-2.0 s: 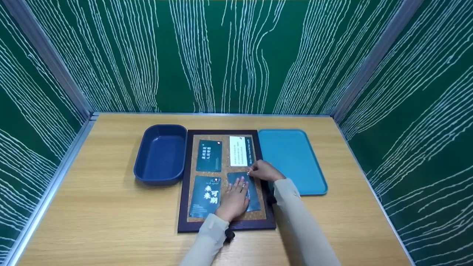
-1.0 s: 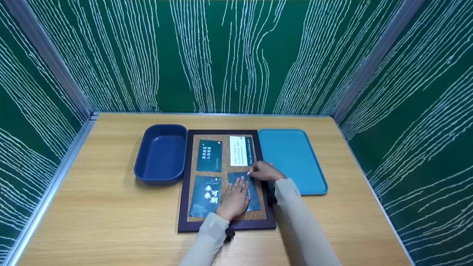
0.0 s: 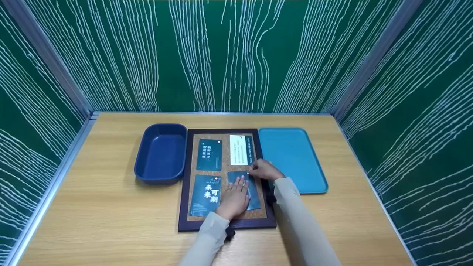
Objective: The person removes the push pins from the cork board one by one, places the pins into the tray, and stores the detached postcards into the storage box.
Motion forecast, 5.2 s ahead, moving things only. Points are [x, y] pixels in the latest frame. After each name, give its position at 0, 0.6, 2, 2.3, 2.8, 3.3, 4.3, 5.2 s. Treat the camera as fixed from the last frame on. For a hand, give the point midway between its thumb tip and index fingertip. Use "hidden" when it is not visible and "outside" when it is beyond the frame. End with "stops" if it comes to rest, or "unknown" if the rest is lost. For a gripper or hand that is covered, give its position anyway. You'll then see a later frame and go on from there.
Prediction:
small metal push pin: [248, 172] [248, 172] [247, 173] [247, 172] [247, 172] [248, 172] [263, 161] [281, 149]
right hand: [260, 172] [261, 171] [260, 171] [261, 171] [260, 171] [259, 171] [273, 160] [291, 148]

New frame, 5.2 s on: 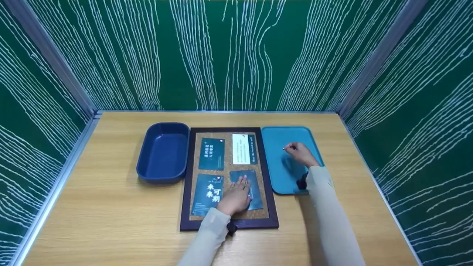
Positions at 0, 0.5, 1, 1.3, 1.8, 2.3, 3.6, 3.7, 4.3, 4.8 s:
small metal push pin: [284, 149] [290, 147] [294, 147] [294, 147] [295, 148] [295, 147] [298, 150] [297, 150] hidden hidden
right hand: [295, 147] [301, 146] [304, 146] [305, 146] [306, 146] [305, 147] [307, 147] [307, 146] [302, 148] [295, 152]

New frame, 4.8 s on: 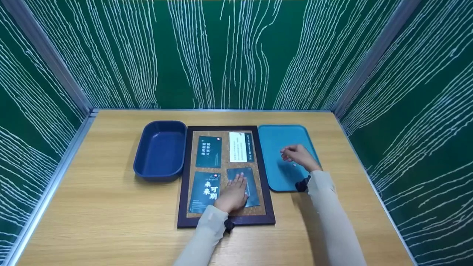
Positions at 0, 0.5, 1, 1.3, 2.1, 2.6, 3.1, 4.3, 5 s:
right hand: [291, 150] [282, 156] [272, 164] [268, 166] [265, 168] [265, 167] [266, 167] [264, 167] [261, 168]

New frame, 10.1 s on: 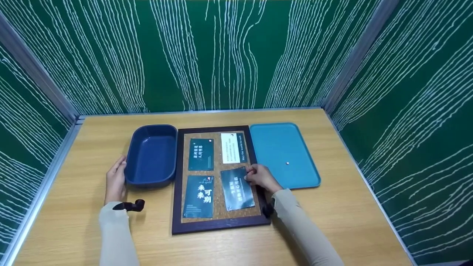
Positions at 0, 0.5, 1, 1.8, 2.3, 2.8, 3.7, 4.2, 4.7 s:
teal postcard with white Chinese text: [237, 189] [237, 189] [238, 189] [238, 188] [235, 187] [231, 178] [210, 158] [193, 153] [180, 151]
right hand: [255, 173] [255, 173] [255, 173] [255, 173] [253, 170] [250, 161] [232, 144] [218, 139] [206, 138]

